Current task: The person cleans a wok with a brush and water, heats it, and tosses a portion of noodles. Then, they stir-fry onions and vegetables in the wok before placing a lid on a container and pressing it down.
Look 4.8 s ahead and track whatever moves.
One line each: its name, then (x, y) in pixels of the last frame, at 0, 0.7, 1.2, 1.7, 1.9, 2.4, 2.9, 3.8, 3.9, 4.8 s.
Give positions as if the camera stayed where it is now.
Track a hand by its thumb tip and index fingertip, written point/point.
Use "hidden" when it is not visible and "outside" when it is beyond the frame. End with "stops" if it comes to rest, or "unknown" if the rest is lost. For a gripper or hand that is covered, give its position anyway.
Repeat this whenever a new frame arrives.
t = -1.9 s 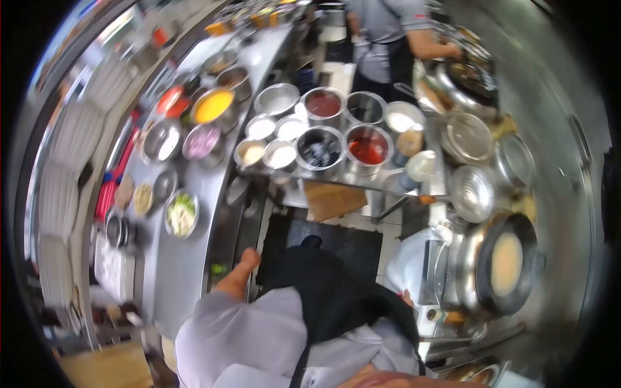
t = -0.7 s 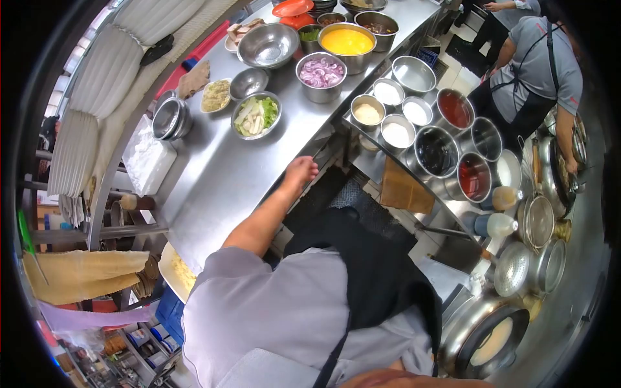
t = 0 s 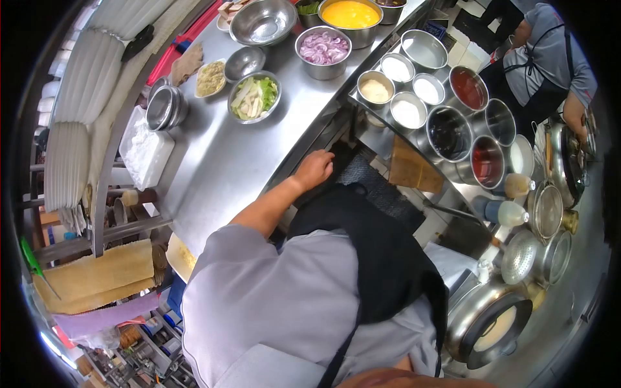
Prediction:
left hand: (331, 163)/(333, 156) (405, 191)/(412, 184) (394, 325)/(408, 332) (394, 316)/(406, 313) (384, 328)/(366, 328) (366, 354)/(338, 363) (341, 364)/(313, 367) (389, 318)/(384, 322) (386, 319)/(381, 323) (353, 333)/(351, 330)
right hand: (438, 283)/(434, 280) (455, 290)/(450, 270) (430, 310)/(442, 280) (387, 336)/(397, 319) (373, 320)/(373, 306) (359, 361)/(362, 351) outside (366, 316)/(386, 317) (366, 320)/(385, 319) (360, 311)/(380, 314)

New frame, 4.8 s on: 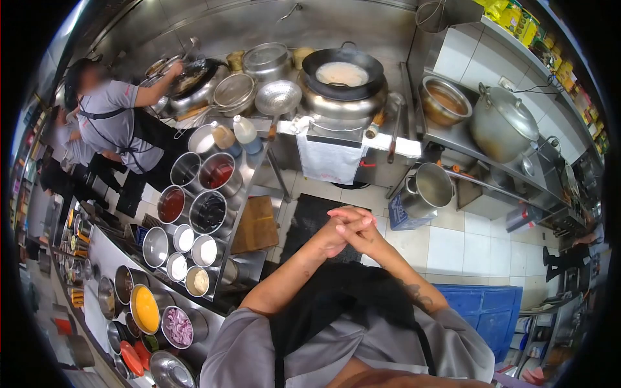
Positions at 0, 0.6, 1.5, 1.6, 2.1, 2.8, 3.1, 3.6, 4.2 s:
left hand: (367, 219)/(371, 220) (371, 215)/(380, 216) (371, 209)/(362, 193) (372, 209)/(364, 192) (372, 212)/(367, 195) (377, 221)/(377, 224) (374, 211)/(376, 199) (368, 207)/(363, 191) (369, 209)/(367, 195)
right hand: (338, 229)/(333, 210) (346, 225)/(345, 210) (358, 221)/(364, 198) (357, 221)/(363, 199) (359, 219)/(358, 197) (352, 232)/(349, 206) (358, 224)/(357, 198) (359, 222)/(364, 196) (362, 219)/(361, 196)

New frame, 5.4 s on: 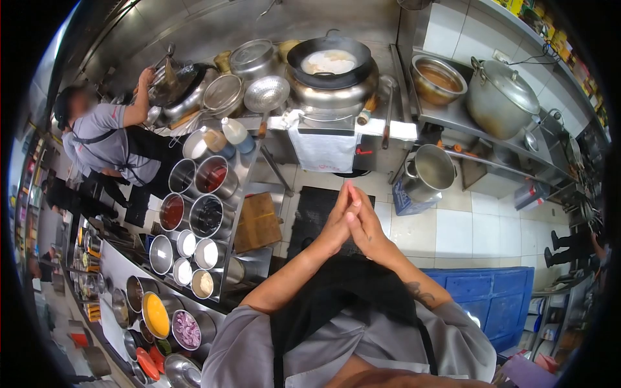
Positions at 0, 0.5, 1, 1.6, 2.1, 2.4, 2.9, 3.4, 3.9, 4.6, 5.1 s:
long steel ladle with wooden handle: (389, 108) (389, 108) (389, 108) (387, 108) (385, 71) (379, 55) (345, 56) (330, 55) (336, 59) (345, 56) (344, 59)
left hand: (358, 201)/(351, 183) (380, 201)/(376, 187) (404, 188)/(410, 185) (299, 140)/(304, 141) (301, 120)/(306, 121) (320, 109)/(323, 111) (314, 116)/(314, 117) (306, 112)/(304, 112) (299, 119)/(298, 118) (282, 190)/(280, 195) (286, 184)/(284, 189)
right hand: (350, 215)/(353, 186) (372, 210)/(373, 185) (391, 191)/(383, 179) (388, 150)/(397, 144) (390, 108)/(390, 108) (385, 81)/(385, 81) (354, 66)/(354, 69) (336, 63)/(335, 65) (343, 76)/(343, 78) (352, 72)/(353, 73) (351, 76)/(351, 77)

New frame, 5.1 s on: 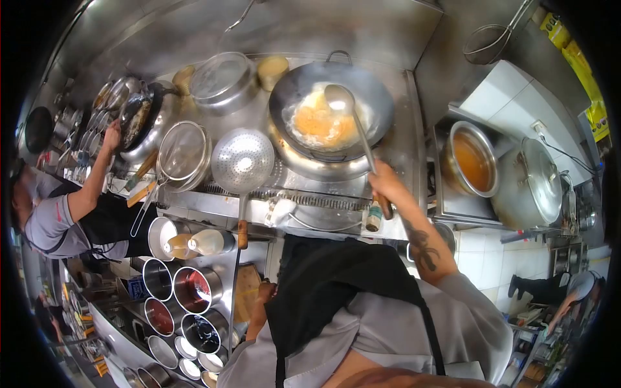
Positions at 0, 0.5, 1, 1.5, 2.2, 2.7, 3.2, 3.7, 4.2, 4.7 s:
left hand: (277, 286)/(275, 290) (276, 288)/(274, 292) (276, 287)/(274, 292) (275, 288)/(274, 293) outside outside outside outside (284, 225)/(270, 202) (282, 217)/(272, 202)

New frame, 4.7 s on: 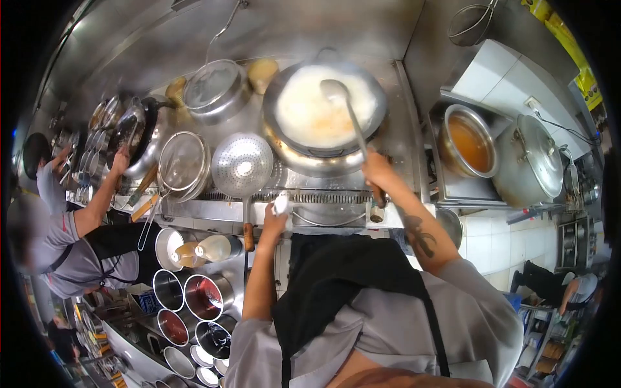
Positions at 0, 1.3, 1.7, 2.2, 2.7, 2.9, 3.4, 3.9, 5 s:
long steel ladle with wooden handle: (358, 133) (231, 80) (208, 93) (312, 80) (367, 98) (346, 125) (348, 132) (351, 133) (342, 133)
crumpled white cloth: (280, 204) (187, 261) (181, 262) (226, 234) (267, 216) (264, 220) (265, 224) (273, 218) (283, 222)
left hand: (286, 217)/(275, 202) (235, 270)/(224, 252) (229, 270)/(216, 254) (266, 247)/(254, 226) (289, 230)/(282, 213) (282, 230)/(278, 215) (282, 234)/(279, 221) (288, 228)/(284, 215) (295, 232)/(291, 217)
right hand: (361, 162)/(362, 160) (237, 96)/(240, 97) (217, 83)/(218, 84) (333, 88)/(324, 92) (371, 125)/(368, 117) (362, 152)/(357, 149) (369, 162)/(369, 159) (368, 160)/(364, 156) (352, 155)/(350, 156)

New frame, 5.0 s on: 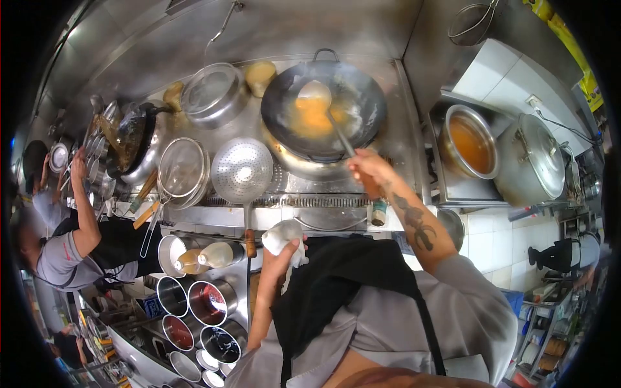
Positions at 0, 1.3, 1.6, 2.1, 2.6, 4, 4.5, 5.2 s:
long steel ladle with wooden handle: (342, 138) (341, 140) (354, 139) (370, 126) (374, 139) (347, 138) (358, 111) (377, 123)
crumpled white cloth: (283, 238) (284, 238) (279, 238) (282, 236) (320, 169) (284, 234) (277, 233) (323, 166)
left hand: (297, 241)/(292, 226) (297, 241)/(292, 226) (293, 240)/(288, 225) (270, 222)/(293, 222) (303, 151)/(321, 156) (289, 227)/(293, 227) (284, 229)/(286, 226) (312, 150)/(329, 154)
right hand: (353, 160)/(350, 162) (349, 165)/(347, 164) (361, 170)/(363, 162) (380, 166)/(384, 150) (386, 190)/(390, 178) (367, 158)/(360, 160) (371, 138)/(370, 135) (385, 180)/(391, 165)

